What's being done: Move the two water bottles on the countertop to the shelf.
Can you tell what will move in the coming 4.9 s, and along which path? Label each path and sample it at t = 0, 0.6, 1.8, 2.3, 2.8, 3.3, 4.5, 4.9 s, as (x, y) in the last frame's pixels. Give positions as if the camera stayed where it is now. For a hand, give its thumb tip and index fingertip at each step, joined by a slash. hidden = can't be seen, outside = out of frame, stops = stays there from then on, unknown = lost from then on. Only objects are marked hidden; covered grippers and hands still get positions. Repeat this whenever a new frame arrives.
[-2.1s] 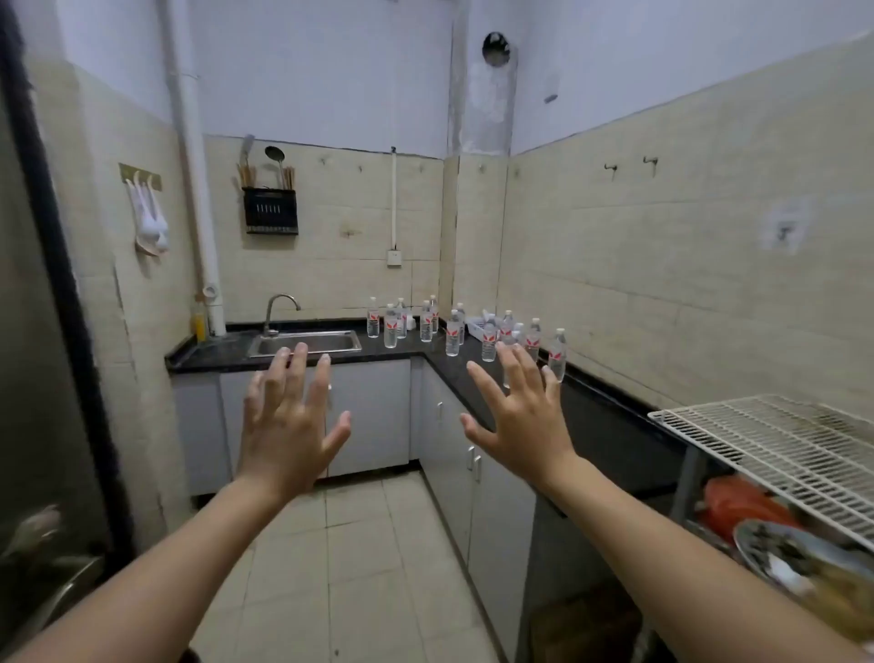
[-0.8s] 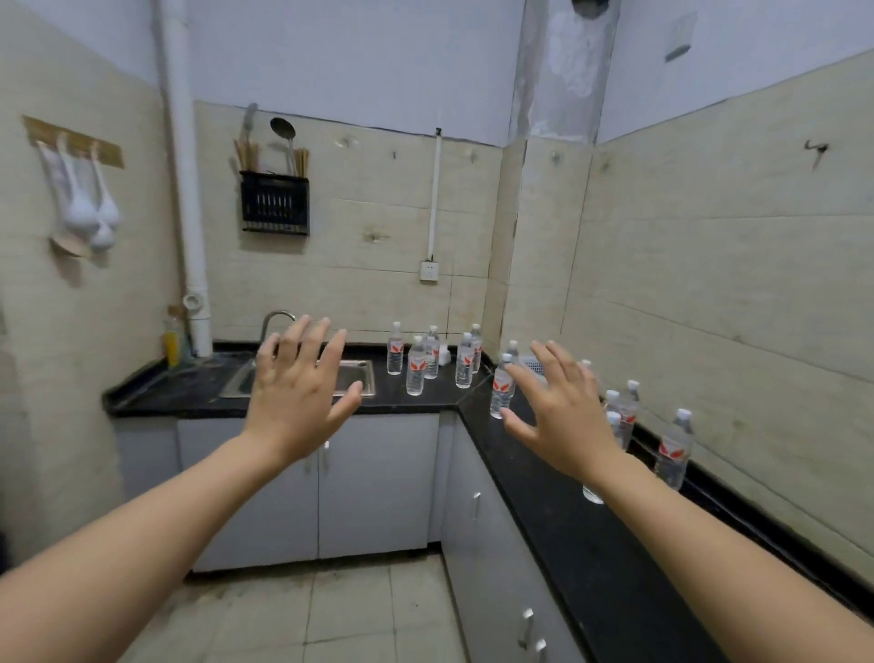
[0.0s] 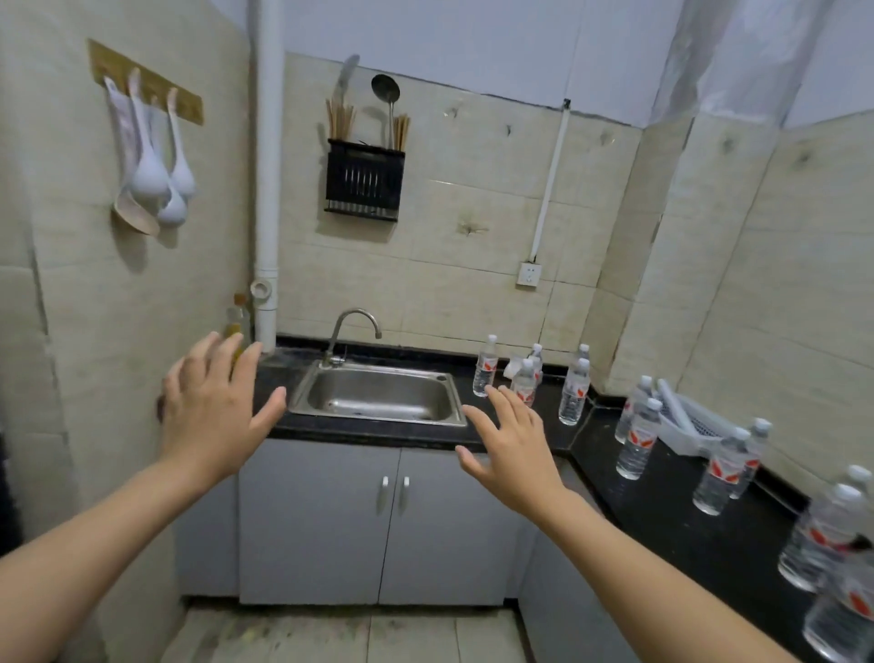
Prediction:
clear water bottle with red label: (522, 388) (522, 388) (522, 388) (522, 388) (517, 389) (516, 391) (562, 415) (606, 486)
clear water bottle with red label: (485, 366) (485, 366) (485, 366) (485, 366) (485, 366) (487, 365) (528, 383) (576, 444)
left hand: (283, 389)/(250, 363) (383, 332)/(364, 319) (464, 387)/(459, 385) (484, 389)/(475, 385) (483, 374)/(469, 364) (501, 359)/(480, 345) (534, 379)/(538, 360) (585, 438)/(597, 416)
right hand: (459, 449)/(468, 417) (502, 387)/(510, 366) (504, 405)/(520, 398) (515, 389)/(538, 372) (508, 383)/(521, 369) (509, 387)/(522, 373) (552, 404)/(580, 396) (594, 465)/(633, 466)

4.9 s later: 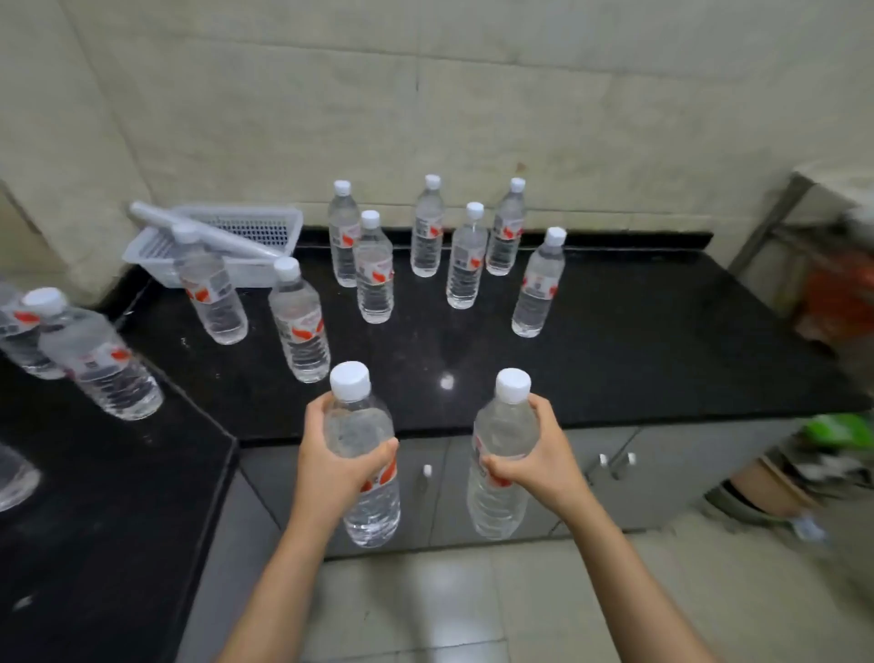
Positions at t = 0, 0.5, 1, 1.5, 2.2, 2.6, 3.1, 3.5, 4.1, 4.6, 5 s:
clear water bottle with red label: (503, 458) (864, 461) outside outside outside outside outside outside outside outside outside
clear water bottle with red label: (363, 457) (682, 427) outside outside outside outside outside outside outside outside outside
left hand: (399, 445)/(351, 391) (732, 430)/(694, 369) outside outside outside outside outside outside outside outside outside
right hand: (481, 463)/(502, 399) (846, 454)/outside outside outside outside outside outside outside outside outside outside

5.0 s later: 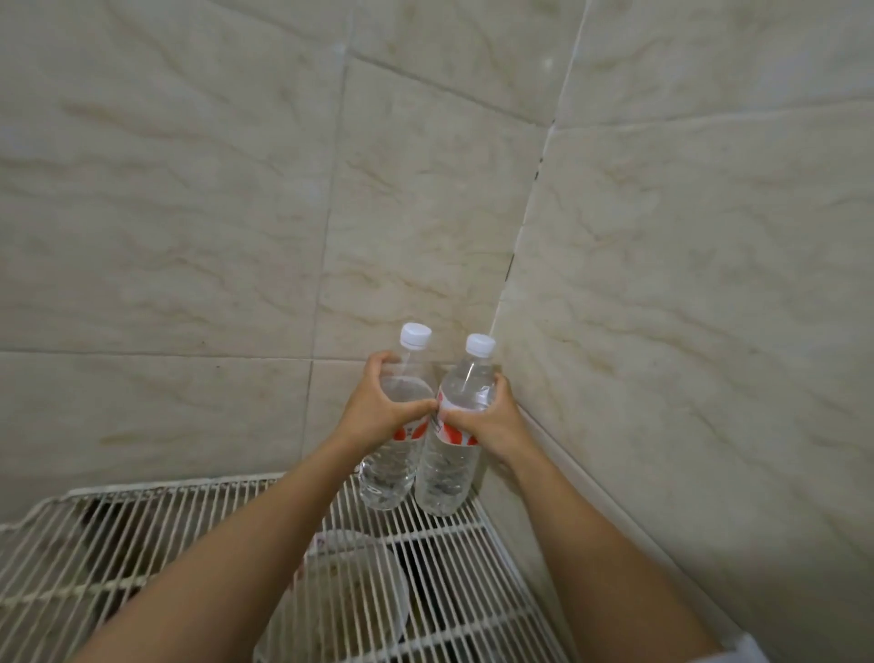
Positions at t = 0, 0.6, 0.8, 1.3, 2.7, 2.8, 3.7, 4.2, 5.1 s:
left hand: (440, 403)/(401, 352) (302, 473)/(251, 396) outside unknown
right hand: (433, 411)/(471, 369) (371, 486)/(384, 476) (189, 507)/(229, 464) unknown

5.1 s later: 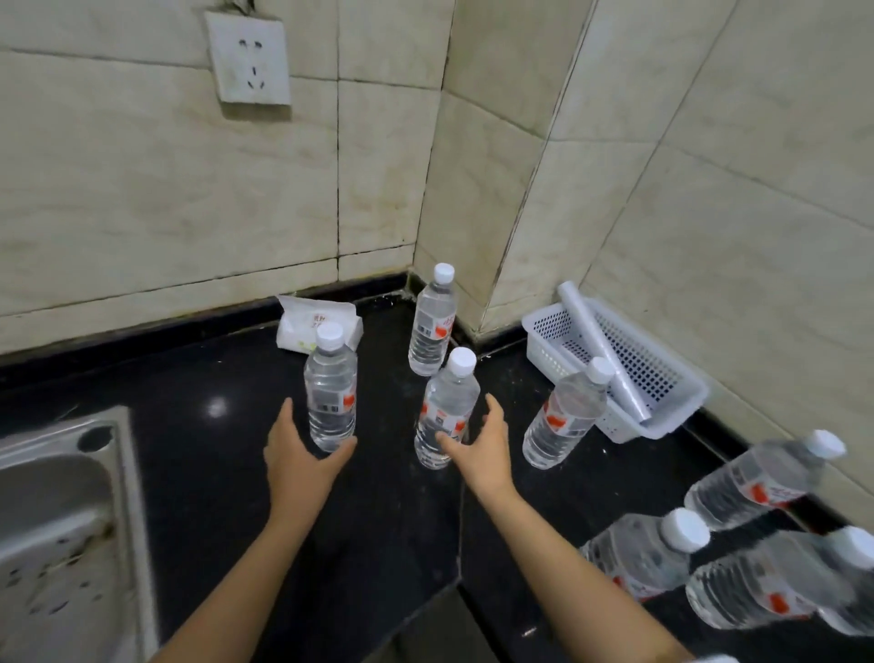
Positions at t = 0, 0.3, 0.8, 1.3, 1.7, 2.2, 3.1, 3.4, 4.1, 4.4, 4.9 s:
clear water bottle with red label: (330, 390) (338, 383) (334, 410) (454, 528) outside hidden hidden hidden hidden hidden hidden
clear water bottle with red label: (447, 410) (442, 408) (447, 435) outside outside hidden hidden hidden hidden hidden hidden
left hand: (354, 440)/(288, 399) (366, 382)/(323, 339) (355, 411)/(340, 355) (472, 552)/(488, 479) outside unknown
right hand: (432, 438)/(482, 394) (417, 405)/(455, 366) (419, 428)/(459, 392) (545, 644)/(609, 618) unknown

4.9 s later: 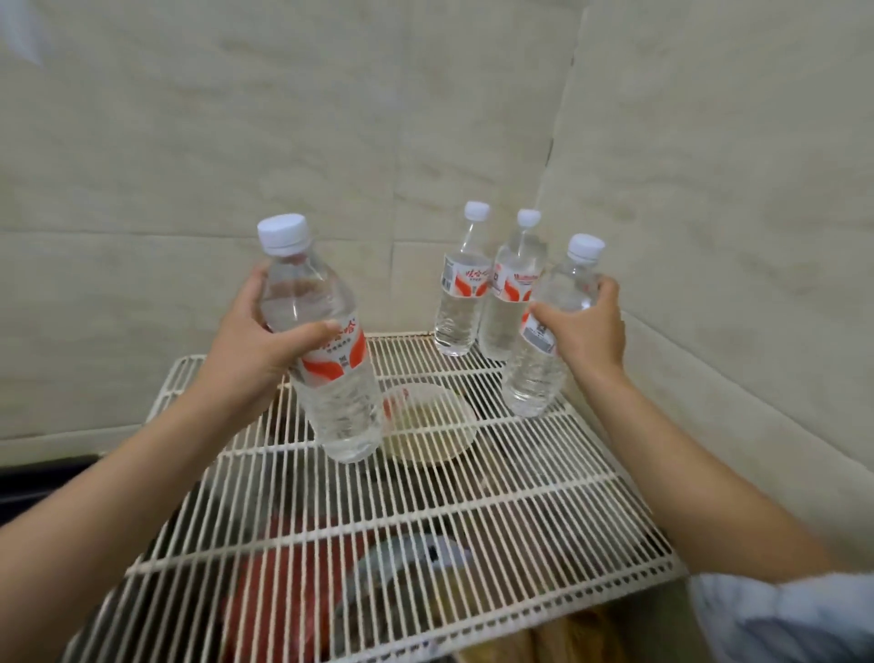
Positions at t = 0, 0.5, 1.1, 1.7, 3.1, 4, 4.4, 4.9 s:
clear water bottle with red label: (321, 342) (416, 322) (483, 307) (484, 311) hidden hidden hidden hidden
clear water bottle with red label: (552, 327) (539, 313) (541, 314) (541, 315) hidden hidden hidden hidden
left hand: (343, 332)/(313, 263) (436, 304)/(400, 252) (506, 291)/(491, 245) (498, 309)/(461, 255) unknown
right hand: (533, 300)/(579, 279) (513, 287)/(556, 276) (521, 293)/(577, 264) (521, 319)/(585, 272) unknown

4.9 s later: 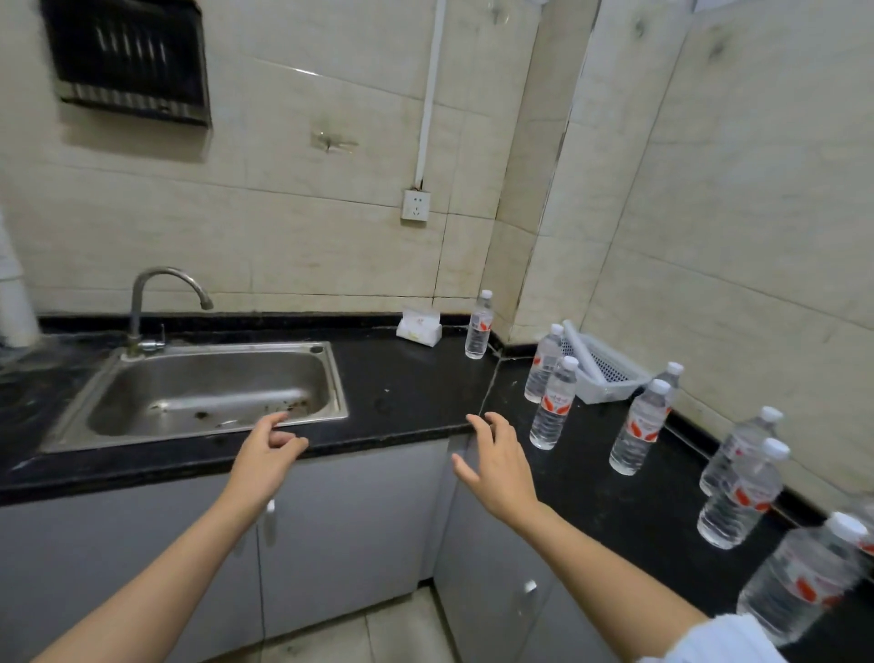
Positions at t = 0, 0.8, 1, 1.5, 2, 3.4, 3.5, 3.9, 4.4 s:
clear water bottle with red label: (479, 325) (479, 325) (479, 325) (479, 325) (479, 325) (491, 346) (490, 344) (480, 370) (532, 496)
clear water bottle with red label: (544, 364) (544, 364) (544, 364) (544, 364) (544, 364) (534, 358) (526, 362) (509, 401) (542, 577)
left hand: (305, 438)/(293, 412) (383, 378)/(380, 366) (417, 358)/(413, 348) (455, 364)/(451, 358) (475, 346)/(465, 333) (491, 348)/(498, 330) (491, 344)/(496, 325) (487, 367)/(489, 342) (530, 480)/(565, 469)
right hand: (455, 451)/(471, 411) (464, 397)/(488, 381) (487, 379)/(509, 368) (510, 371)/(531, 365) (531, 354)/(561, 353) (524, 338)/(545, 339) (517, 344)/(537, 344) (501, 376)/(527, 380) (540, 527)/(576, 549)

